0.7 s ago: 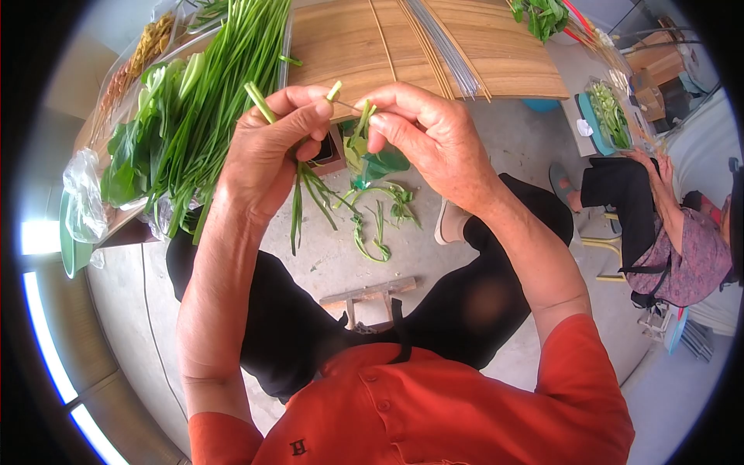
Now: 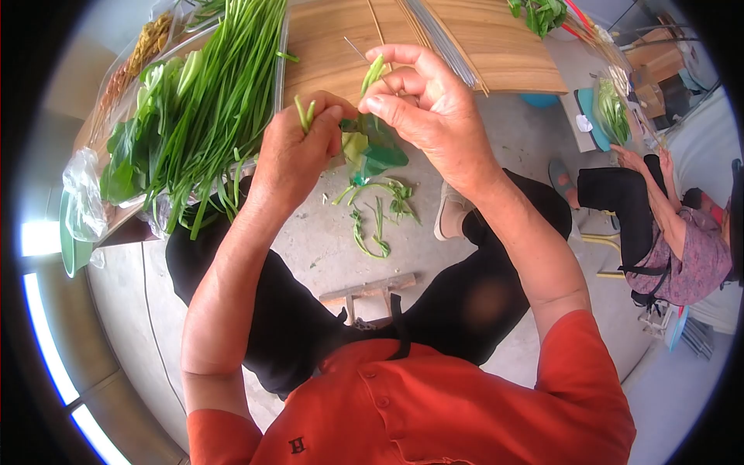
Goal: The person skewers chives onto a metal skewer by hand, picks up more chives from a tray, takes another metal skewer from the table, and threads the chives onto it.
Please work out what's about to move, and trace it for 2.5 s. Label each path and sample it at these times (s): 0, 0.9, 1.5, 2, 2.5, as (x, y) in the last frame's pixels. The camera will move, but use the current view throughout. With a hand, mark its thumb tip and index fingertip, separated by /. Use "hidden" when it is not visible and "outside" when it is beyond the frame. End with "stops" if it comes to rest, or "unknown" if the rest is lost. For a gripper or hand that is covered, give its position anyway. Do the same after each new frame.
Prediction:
thin metal skewer: (363, 55) (378, 48) (346, 88) stops
handful of long green chives: (306, 121) (317, 177) (302, 163) (301, 164) hidden
small bunch of green chives: (369, 87) (373, 98) (358, 117) stops
left hand: (338, 109)/(349, 121) (341, 99)/(351, 108) (303, 80)/(316, 85) (306, 83)/(315, 84) unknown
right hand: (375, 99)/(373, 63) (391, 79)/(384, 54) (378, 105)/(361, 96) stops

